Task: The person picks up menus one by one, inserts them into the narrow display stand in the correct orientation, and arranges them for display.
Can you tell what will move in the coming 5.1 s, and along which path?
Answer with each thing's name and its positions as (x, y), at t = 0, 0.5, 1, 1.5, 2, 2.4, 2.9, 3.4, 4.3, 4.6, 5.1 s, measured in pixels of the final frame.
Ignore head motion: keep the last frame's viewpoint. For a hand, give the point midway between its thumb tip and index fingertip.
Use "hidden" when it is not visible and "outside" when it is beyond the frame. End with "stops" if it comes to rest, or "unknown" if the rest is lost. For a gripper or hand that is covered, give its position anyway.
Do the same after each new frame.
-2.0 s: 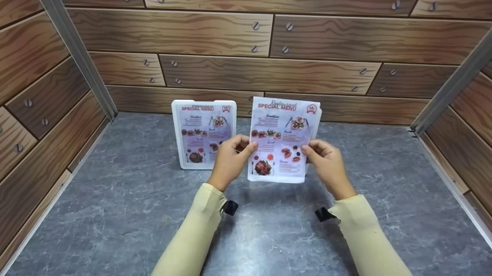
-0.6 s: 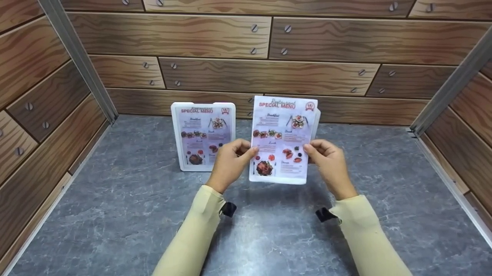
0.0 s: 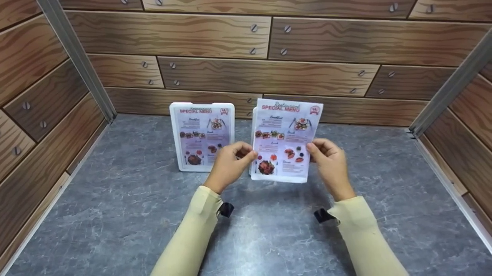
printed special menu sheet: (284, 141) (287, 139) (290, 126) (296, 84) (305, 63) (303, 64) (303, 65) (304, 65) (303, 66) (308, 65) (312, 68)
left hand: (263, 158) (267, 163) (269, 150) (271, 112) (272, 107) (271, 108) (271, 108) (271, 109) (273, 102) (272, 103) (270, 98)
right hand: (312, 148) (316, 146) (320, 135) (322, 99) (329, 76) (326, 76) (327, 76) (328, 78) (327, 79) (330, 81) (329, 93)

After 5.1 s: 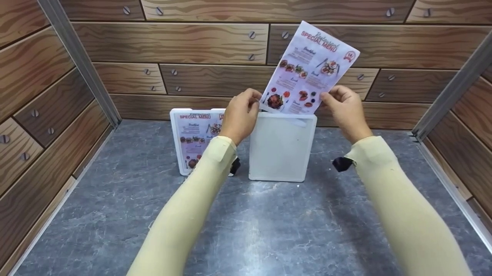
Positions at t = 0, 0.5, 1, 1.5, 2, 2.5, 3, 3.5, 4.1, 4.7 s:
printed special menu sheet: (307, 75) (312, 82) (312, 82) (303, 84) (294, 78) (290, 90) (288, 92) (284, 103) (287, 106) (281, 117)
left hand: (267, 105) (268, 103) (270, 111) (269, 109) (268, 101) (267, 107) (266, 103) (264, 112) (266, 103) (263, 114)
right hand: (324, 100) (322, 109) (328, 103) (327, 96) (322, 92) (318, 102) (320, 99) (316, 110) (315, 103) (310, 111)

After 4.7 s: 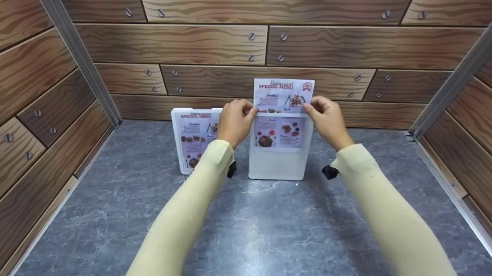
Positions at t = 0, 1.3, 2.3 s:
printed special menu sheet: (281, 116) (283, 127) (281, 140)

